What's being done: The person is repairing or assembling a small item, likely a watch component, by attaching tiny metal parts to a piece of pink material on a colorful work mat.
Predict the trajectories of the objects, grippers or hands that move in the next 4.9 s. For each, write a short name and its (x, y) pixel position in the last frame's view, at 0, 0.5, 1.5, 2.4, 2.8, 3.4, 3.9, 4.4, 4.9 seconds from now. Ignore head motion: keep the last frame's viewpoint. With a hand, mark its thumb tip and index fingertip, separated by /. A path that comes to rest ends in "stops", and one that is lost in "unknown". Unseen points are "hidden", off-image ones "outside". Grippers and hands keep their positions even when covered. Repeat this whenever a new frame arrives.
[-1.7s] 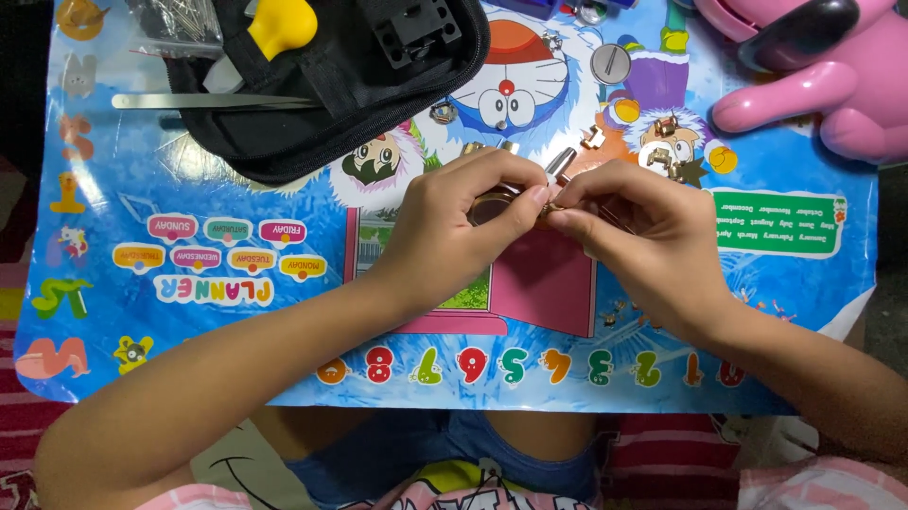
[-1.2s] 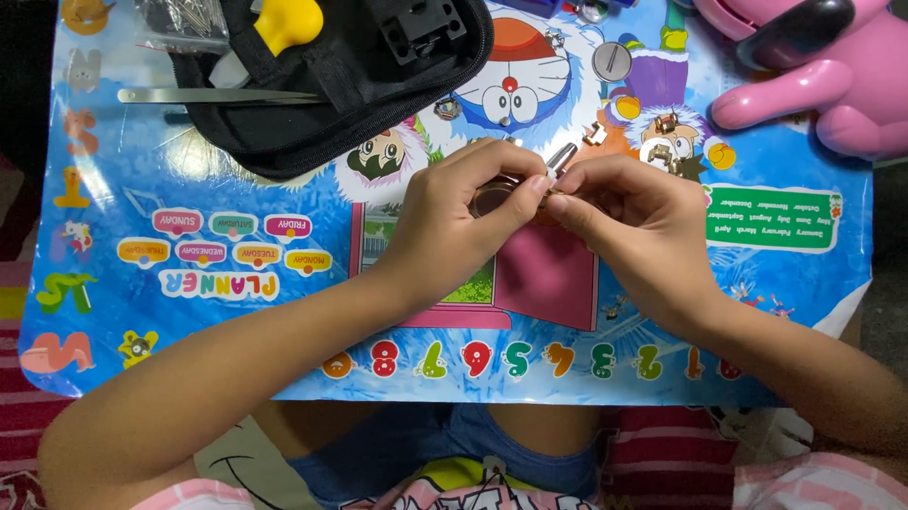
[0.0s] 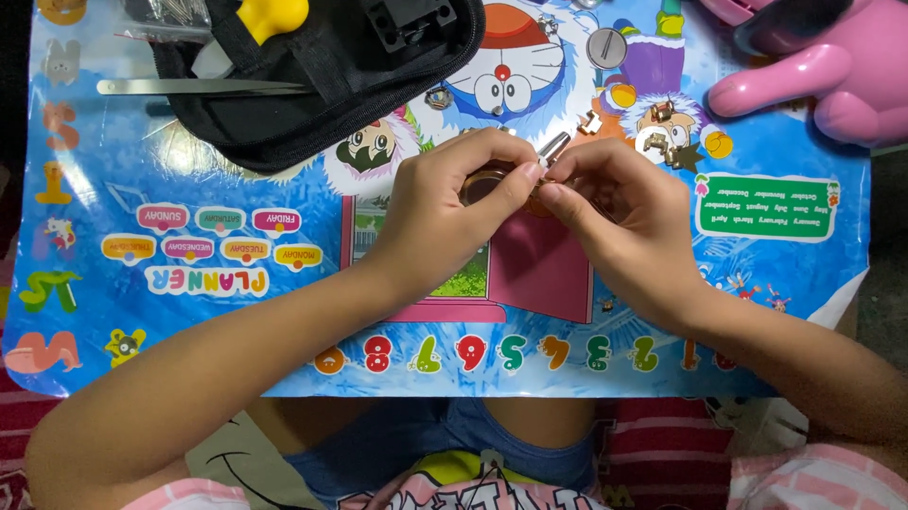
rose-gold watch band link: (545, 183) (543, 184) (539, 187) (535, 195) stops
left hand: (531, 179)/(540, 173) (532, 181)/(537, 180) (527, 183)/(538, 170) (521, 180)/(529, 174) (523, 186)/(526, 178) (522, 191)/(526, 182) (521, 186)/(523, 182) (519, 188)/(524, 176) (515, 181)/(517, 171)

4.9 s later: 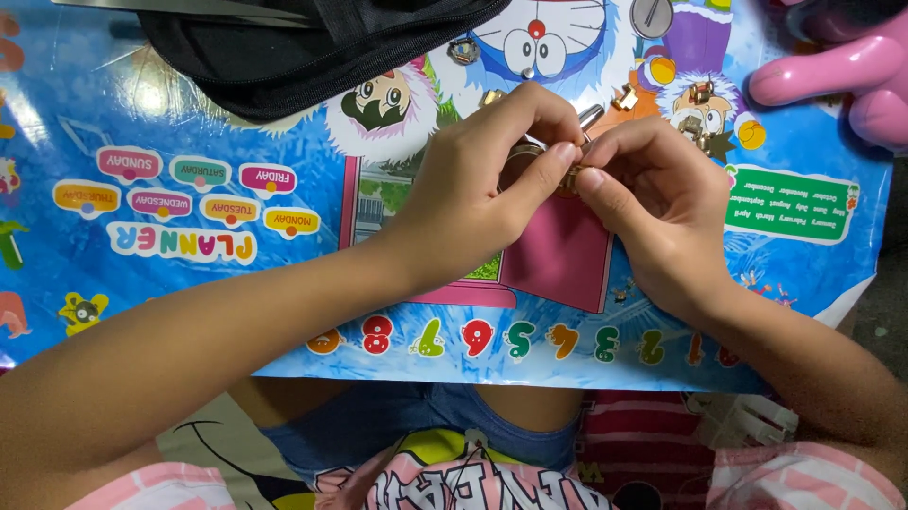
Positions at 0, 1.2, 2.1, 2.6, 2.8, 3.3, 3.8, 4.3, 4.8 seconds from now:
rose-gold watch case: (524, 160) (525, 151) (514, 200) (513, 191) (517, 207) (527, 195) (519, 178) (522, 169) (521, 167)
rose-gold watch band link: (573, 177) (576, 162) (595, 163) (602, 160) (598, 175) (615, 210) (585, 192) (582, 167) (580, 163)
left hand: (566, 156)/(572, 144) (567, 143)/(574, 127) (521, 120)/(532, 125) (540, 187)/(496, 141) (519, 217)/(505, 172) (562, 225)/(576, 206) (563, 198)/(575, 179) (564, 188)/(573, 170) (564, 187)/(570, 171)
right hand: (583, 184)/(591, 165) (587, 173)/(599, 154) (609, 167)/(611, 152) (618, 163)/(621, 148) (612, 176)/(617, 161) (629, 204)/(644, 193) (600, 188)/(610, 177) (591, 177)/(605, 167) (588, 173)/(607, 164)

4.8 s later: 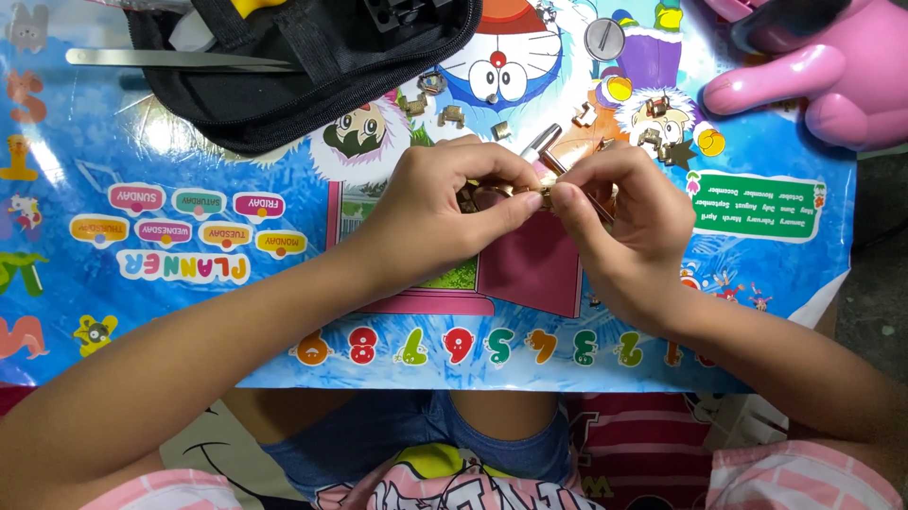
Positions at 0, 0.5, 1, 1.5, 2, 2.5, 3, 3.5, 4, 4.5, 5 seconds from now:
rose-gold watch case: (492, 191) (490, 193) (490, 193) (489, 194) (478, 157) (458, 112) (445, 116) (440, 116) (504, 176) (493, 180) (492, 180)
rose-gold watch band link: (548, 186) (547, 184) (545, 186) (544, 185) (548, 156) (529, 103) (517, 97) (509, 102) (534, 164) (540, 165) (542, 167)
left hand: (531, 207)/(536, 193) (532, 205)/(542, 185) (531, 207)/(536, 193) (532, 209)/(534, 191) (526, 170)/(530, 154) (508, 119)/(510, 99) (498, 119)/(499, 102) (493, 125)/(494, 107) (530, 177)/(504, 175) (526, 180)/(518, 165) (525, 179)/(516, 168)
right hand: (556, 194)/(571, 185) (555, 193)/(566, 183) (548, 192)/(560, 192) (547, 190)/(564, 187) (592, 162)/(577, 148) (510, 163)/(499, 135) (533, 161)/(487, 143) (533, 122)/(537, 118) (537, 129)/(545, 136) (550, 148)/(561, 147) (554, 148)/(567, 146)

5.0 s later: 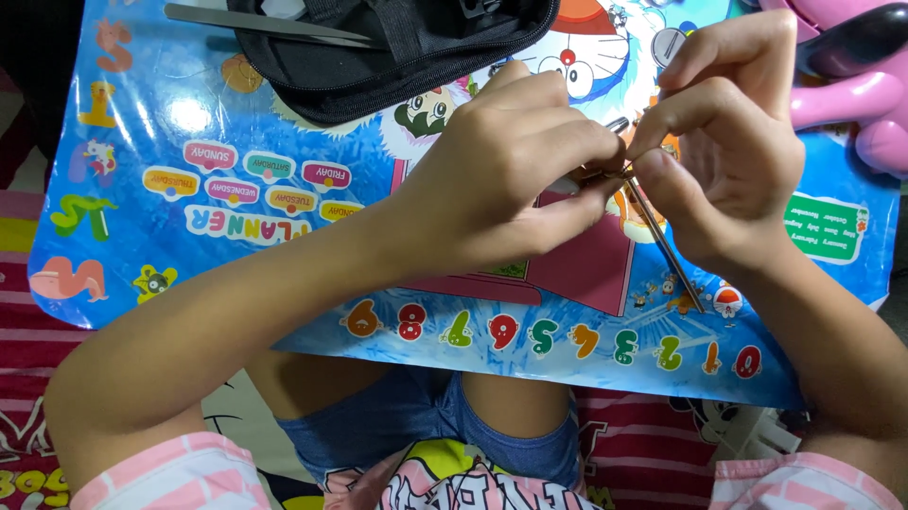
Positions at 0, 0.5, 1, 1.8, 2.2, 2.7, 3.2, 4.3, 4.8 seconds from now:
rose-gold watch case: (579, 178) (577, 180) (556, 181) (555, 176) (573, 185) (569, 212) (578, 206) (543, 201) hidden
rose-gold watch band link: (626, 170) (624, 172) (619, 179) (610, 183) (606, 184) (614, 213) (618, 212) (601, 205) (601, 216)
left hand: (610, 180)/(609, 168) (609, 180)/(608, 169) (611, 189)/(608, 177) (595, 177)/(588, 172) (603, 182)/(610, 171) (599, 215)/(593, 216) (605, 212)/(616, 201) (583, 204)/(596, 194) (595, 208)/(605, 202)
right hand: (637, 154)/(646, 153) (634, 157)/(644, 153) (633, 164)/(609, 146) (603, 153)/(600, 150) (613, 182)/(611, 171) (619, 211)/(621, 192) (612, 211)/(624, 199) (603, 214)/(617, 209) (611, 199)/(600, 200)

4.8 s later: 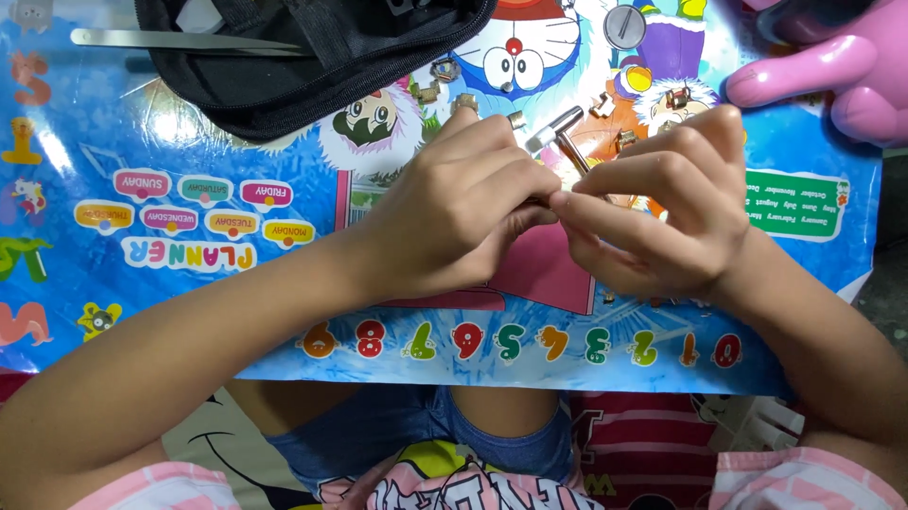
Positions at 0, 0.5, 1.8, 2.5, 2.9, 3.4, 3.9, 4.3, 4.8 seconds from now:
rose-gold watch band link: (559, 212) (561, 222) hidden (568, 195) (568, 197) (558, 194) (550, 191) stops
left hand: (548, 206)/(553, 201) (527, 210)/(552, 203) (543, 150)/(527, 181) (555, 160)/(548, 177) (558, 170)/(553, 183) (550, 198)/(554, 183) (539, 199)/(552, 179) (534, 199)/(548, 185) (520, 215)/(554, 167)
right hand: (569, 193)/(554, 197) (568, 223)/(567, 204) (571, 170)/(568, 178) (589, 195)/(593, 194) (582, 198)/(587, 197) (572, 175)/(568, 185) (548, 204)/(553, 167) (557, 208)/(551, 166) (559, 193)/(557, 161)

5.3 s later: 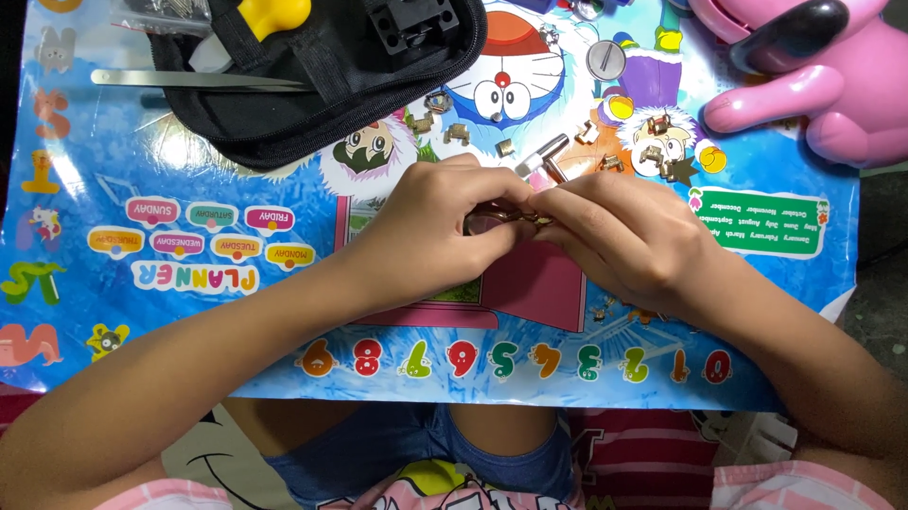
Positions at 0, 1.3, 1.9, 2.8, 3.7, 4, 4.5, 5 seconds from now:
rose-gold watch case: (491, 217) (496, 214) (498, 196) (493, 216) (485, 223) (484, 224) (490, 226) (480, 215)
rose-gold watch band link: (539, 220) (538, 211) (548, 207) (544, 223) (548, 230) (547, 230) (553, 224) (558, 218)
left hand: (516, 230)/(533, 207) (532, 217)/(530, 209) (521, 213)/(556, 179) (523, 219)/(505, 195) (523, 227)/(493, 204) (526, 226)/(497, 207) (526, 222)/(500, 219) (525, 220)/(499, 201)
right hand: (541, 225)/(534, 193) (539, 215)/(546, 195) (552, 203)/(558, 179) (547, 232)/(558, 218) (551, 242)/(556, 233) (547, 240)/(560, 224) (548, 230)/(544, 208) (560, 226)/(567, 181)

